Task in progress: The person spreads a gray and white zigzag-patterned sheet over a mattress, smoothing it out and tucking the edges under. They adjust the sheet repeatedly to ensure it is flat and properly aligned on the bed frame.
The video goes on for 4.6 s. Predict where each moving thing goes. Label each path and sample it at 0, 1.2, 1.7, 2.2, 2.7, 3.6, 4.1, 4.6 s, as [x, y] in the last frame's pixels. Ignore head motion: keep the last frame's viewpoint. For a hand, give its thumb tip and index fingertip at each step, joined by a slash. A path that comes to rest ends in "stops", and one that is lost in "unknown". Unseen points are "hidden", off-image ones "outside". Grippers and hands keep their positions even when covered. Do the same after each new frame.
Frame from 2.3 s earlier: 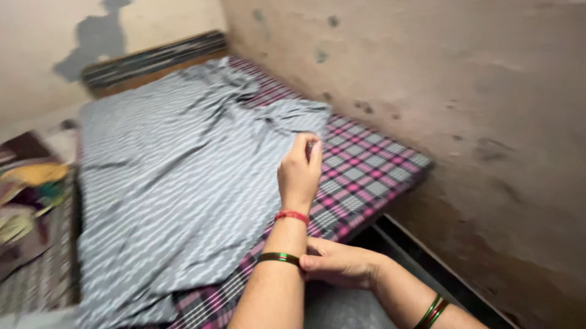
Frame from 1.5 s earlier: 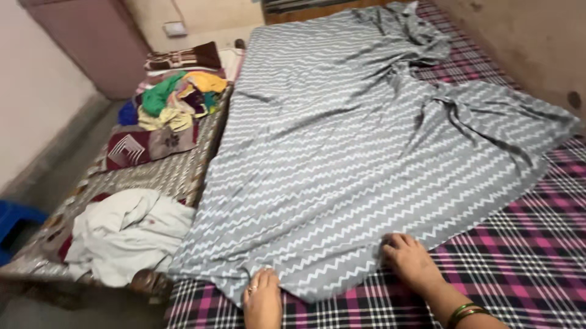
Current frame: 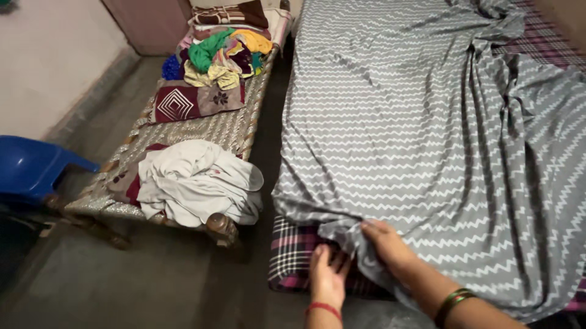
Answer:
gray and white zigzag bedsheet: [426, 137] [430, 156] [402, 176] [399, 193] [387, 189] [431, 160] [454, 155] [459, 156]
left hand: [323, 244]/[327, 238] [278, 273]/[264, 278] [247, 296]/[244, 300] [272, 298]/[271, 295] [271, 295]/[267, 296] [465, 276]/[460, 267] [468, 271]/[466, 270] outside/[478, 325]
right hand: [364, 227]/[359, 228] [413, 307]/[405, 280] outside outside/[361, 325] [354, 311]/[355, 293] [506, 265]/[493, 244] [497, 239]/[481, 232] outside

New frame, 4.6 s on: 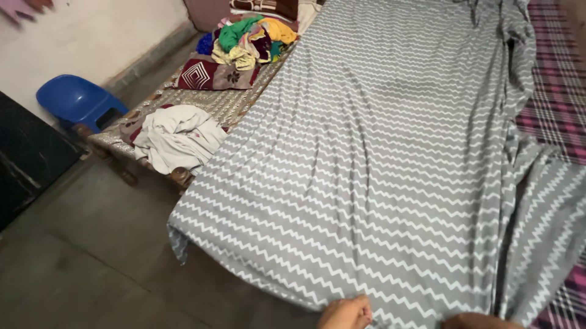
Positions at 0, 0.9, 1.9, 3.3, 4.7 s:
gray and white zigzag bedsheet: [385, 146] [372, 168] [401, 131] [395, 158] [426, 114]
left hand: [368, 314]/[366, 310] outside [494, 298]/[481, 267] outside [538, 267]/[533, 261]
right hand: outside/[453, 328] outside outside outside outside

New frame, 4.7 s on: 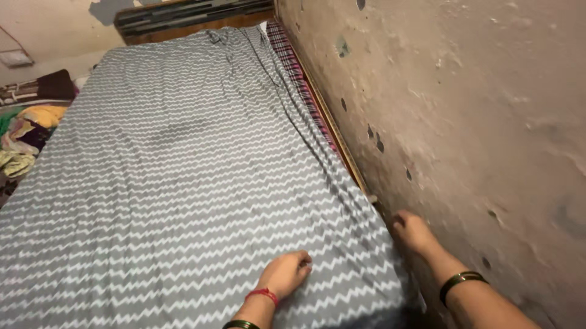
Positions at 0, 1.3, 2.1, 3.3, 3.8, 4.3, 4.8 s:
gray and white zigzag bedsheet: [188, 174] [207, 132] [227, 131] [217, 140] [218, 140] [255, 135] [271, 144]
left hand: [309, 268]/[308, 262] [316, 160]/[319, 157] [317, 182]/[312, 167] [253, 179]/[246, 177] [246, 177]/[245, 174] [367, 201]/[366, 186] [401, 249]/[401, 231]
right hand: [396, 226]/[395, 215] [318, 160]/[313, 169] [351, 148]/[359, 129] [329, 151]/[328, 143] [333, 153]/[338, 148] [404, 238]/[407, 236] [422, 259]/[417, 271]

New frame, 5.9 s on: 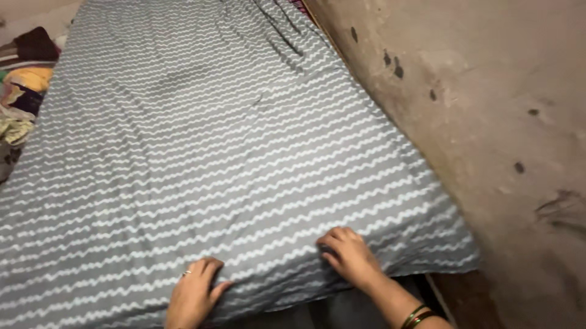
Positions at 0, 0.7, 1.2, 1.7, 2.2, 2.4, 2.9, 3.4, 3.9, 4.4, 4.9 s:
gray and white zigzag bedsheet: [211, 146] [187, 157] [192, 150] [197, 151] [189, 172] [161, 189] [152, 200] [144, 197] [99, 210] [50, 236] [4, 269]
left hand: [228, 282]/[221, 261] [204, 282]/[198, 277] [192, 275]/[183, 267] [160, 284]/[149, 283] [82, 326]/[62, 326] outside outside outside outside outside outside
right hand: [326, 255]/[321, 243] [329, 247]/[325, 239] [324, 246]/[324, 241] [303, 247]/[308, 235] [208, 270]/[208, 261] [154, 292]/[153, 283] [154, 312]/[155, 298] [136, 315]/[142, 307] outside/[69, 326] outside outside

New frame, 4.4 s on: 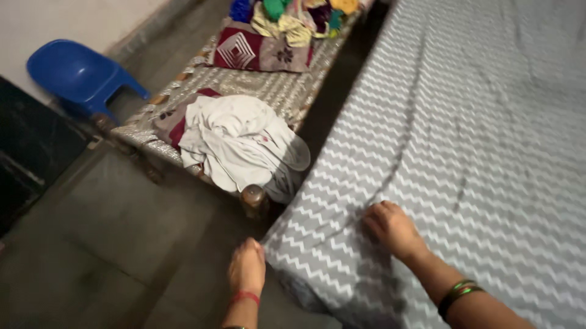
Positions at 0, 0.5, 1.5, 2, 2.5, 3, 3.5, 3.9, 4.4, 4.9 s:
gray and white zigzag bedsheet: [467, 155] [393, 153] [396, 134] [478, 158] [520, 169] [541, 180] [553, 185] [528, 174] [495, 161] [465, 157]
left hand: [259, 248]/[255, 251] [245, 233]/[241, 234] [262, 212]/[260, 208] [350, 238]/[360, 225] [378, 208]/[378, 185] [398, 186]/[396, 185] [384, 190]/[381, 187] [372, 202]/[362, 186] [343, 198]/[337, 197] [324, 227]/[315, 237]
right hand: [369, 222]/[370, 217] [309, 188]/[308, 181] [285, 191]/[292, 188] [418, 244]/[432, 232] [478, 248]/[481, 227] [509, 233]/[513, 229] [524, 221]/[524, 216] [506, 222]/[512, 209] [434, 195]/[432, 189] [395, 179]/[386, 169]

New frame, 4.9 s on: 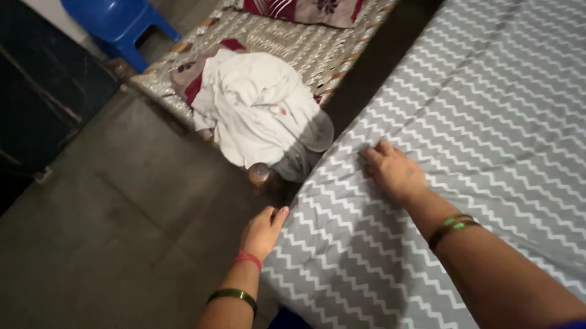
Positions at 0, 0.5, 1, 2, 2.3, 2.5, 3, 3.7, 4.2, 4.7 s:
gray and white zigzag bedsheet: [467, 151] [436, 147] [435, 148] [523, 185] [543, 202] [550, 204] outside outside outside outside
left hand: [285, 210]/[277, 218] [277, 231]/[268, 243] [277, 238]/[268, 241] [282, 231]/[278, 230] [292, 238]/[288, 237] [292, 237]/[288, 237] [297, 243]/[298, 236] outside outside outside
right hand: [372, 167]/[366, 153] [342, 153]/[334, 141] [339, 153]/[336, 144] [343, 291]/[346, 280] [367, 297]/[363, 284] [370, 304]/[364, 288] [368, 305]/[367, 289] outside outside outside

